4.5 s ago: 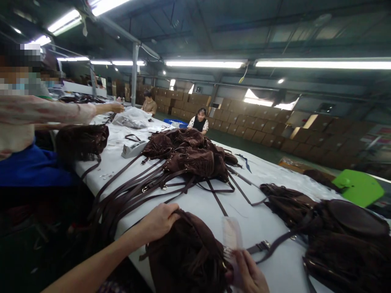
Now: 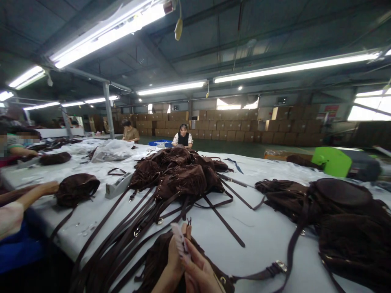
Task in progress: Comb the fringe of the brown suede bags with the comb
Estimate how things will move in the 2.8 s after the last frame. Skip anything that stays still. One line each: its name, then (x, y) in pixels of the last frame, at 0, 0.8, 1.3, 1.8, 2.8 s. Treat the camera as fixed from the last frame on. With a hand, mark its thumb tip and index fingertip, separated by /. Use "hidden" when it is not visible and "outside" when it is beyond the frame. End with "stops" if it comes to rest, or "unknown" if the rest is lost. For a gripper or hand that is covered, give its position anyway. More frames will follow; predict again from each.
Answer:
pale pink wide-tooth comb: (180, 243) (197, 265) (208, 280) (223, 283) (209, 253)
brown suede fringed bag: hidden (175, 283) (167, 279) (170, 281) (169, 283)

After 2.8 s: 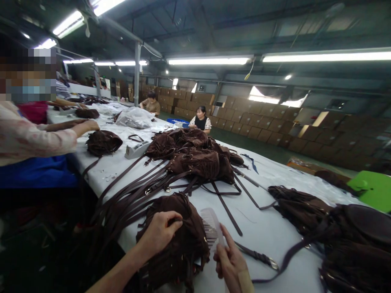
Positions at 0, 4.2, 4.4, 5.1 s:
pale pink wide-tooth comb: (213, 232) hidden hidden (232, 258)
brown suede fringed bag: (174, 242) (195, 246) (202, 251) (206, 253)
left hand: (181, 223)/(184, 223) (245, 241)/(239, 250) (227, 244)/(228, 238) (187, 254)/(180, 245)

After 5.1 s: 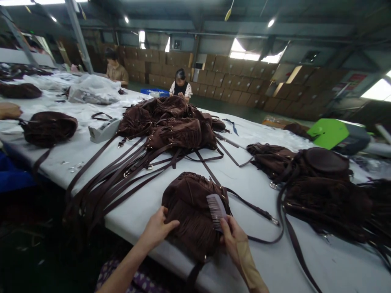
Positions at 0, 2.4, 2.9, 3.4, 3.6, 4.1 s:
pale pink wide-tooth comb: (217, 212) hidden hidden hidden (187, 212) (163, 205)
brown suede fringed bag: (194, 213) (184, 212) (176, 203) (168, 202) (167, 202) (163, 196)
left hand: (176, 219)/(169, 213) (175, 192)/(177, 196) (162, 178)/(162, 183) (157, 218)/(151, 208) (158, 213)/(158, 214) (161, 204)/(164, 207)

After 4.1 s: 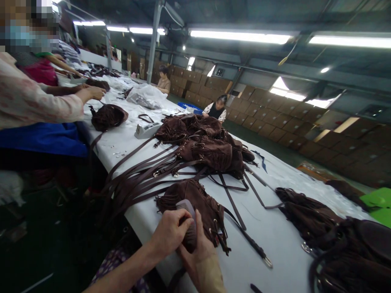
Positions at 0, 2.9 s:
pale pink wide-tooth comb: (188, 220) (197, 259)
left hand: (191, 218)/(191, 223) (189, 231)/(193, 235)
right hand: (183, 238)/(199, 215) (205, 270)/(196, 277)

